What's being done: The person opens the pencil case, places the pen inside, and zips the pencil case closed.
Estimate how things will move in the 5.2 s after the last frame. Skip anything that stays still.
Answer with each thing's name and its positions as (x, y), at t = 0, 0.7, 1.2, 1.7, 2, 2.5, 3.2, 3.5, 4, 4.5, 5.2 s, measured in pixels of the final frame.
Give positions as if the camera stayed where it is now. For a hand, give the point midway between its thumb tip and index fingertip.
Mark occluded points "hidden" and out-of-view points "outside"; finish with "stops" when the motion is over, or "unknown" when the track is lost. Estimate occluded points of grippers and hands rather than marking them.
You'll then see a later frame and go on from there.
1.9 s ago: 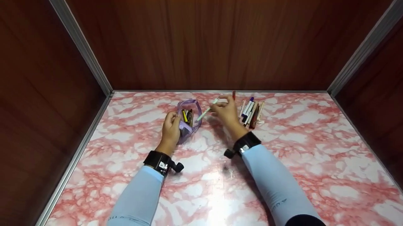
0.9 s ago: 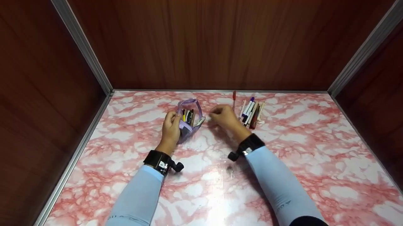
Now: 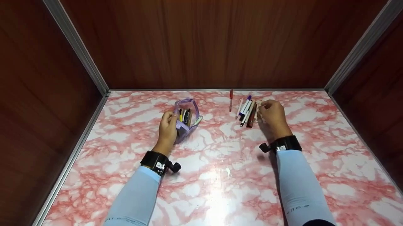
cream pen: (258, 110) (258, 110) (258, 112) (258, 113) (259, 113) (264, 110) (237, 103) (215, 110) (199, 114) (191, 116) (191, 116)
right hand: (263, 104) (260, 108) (262, 112) (263, 113) (265, 112) (266, 105) (239, 102) (218, 108) (206, 111) (194, 121) (227, 108)

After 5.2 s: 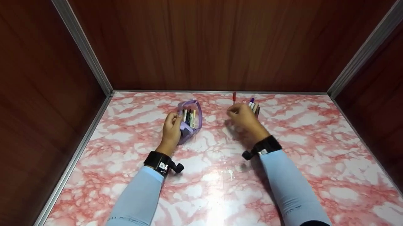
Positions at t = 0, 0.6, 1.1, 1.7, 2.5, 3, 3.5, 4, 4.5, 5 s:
red and white pen: (254, 119) (254, 119) (255, 122) (257, 121) (258, 122) (258, 122) (260, 122) (263, 116) (244, 107) (213, 108)
right hand: (230, 110) (260, 108) (259, 111) (259, 112) (259, 112) (260, 110) (264, 114) (265, 108) (251, 97) (221, 100)

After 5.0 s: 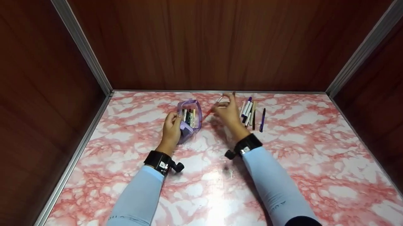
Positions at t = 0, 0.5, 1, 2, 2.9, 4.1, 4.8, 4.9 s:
red and white pen: (213, 107) (193, 115) hidden hidden hidden hidden hidden hidden
dark purple pen: (263, 120) (263, 120) (263, 120) (264, 120) (264, 120) (265, 121) (262, 114) (260, 111)
right hand: (221, 99) (196, 111) (210, 111) (268, 108) (265, 113) (267, 112) (268, 102) (267, 100)

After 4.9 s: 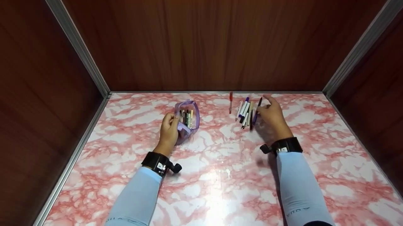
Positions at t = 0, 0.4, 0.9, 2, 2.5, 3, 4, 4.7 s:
dark purple pen: (257, 111) (246, 108) (216, 109) (189, 119) stops
right hand: (264, 100) (253, 96) (225, 99) (195, 119) (223, 111) (252, 105) (255, 108) (255, 110)

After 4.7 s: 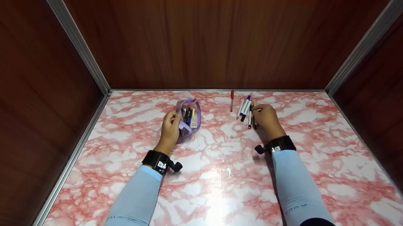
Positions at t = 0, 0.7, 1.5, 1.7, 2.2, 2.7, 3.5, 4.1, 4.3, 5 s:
beige pencil: (253, 112) (254, 111) (236, 109) (227, 109) (204, 111) (188, 113) hidden hidden hidden hidden
right hand: (256, 108) (256, 107) (242, 102) (232, 104) (208, 109) (192, 116) (225, 105) (253, 103) (259, 106) (257, 111)

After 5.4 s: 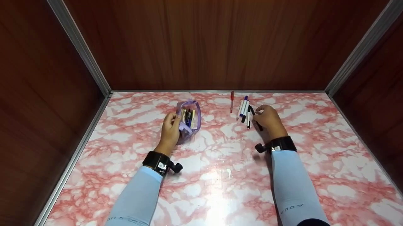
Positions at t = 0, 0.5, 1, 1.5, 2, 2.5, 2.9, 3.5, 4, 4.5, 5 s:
black pen: (256, 118) (258, 120) (258, 120) (258, 117) (234, 108) (202, 113) (187, 118) hidden hidden hidden hidden
right hand: (258, 112) (259, 111) (257, 113) (260, 105) (243, 99) (213, 105) (195, 114) (207, 113) (242, 103) (255, 105) (254, 110)

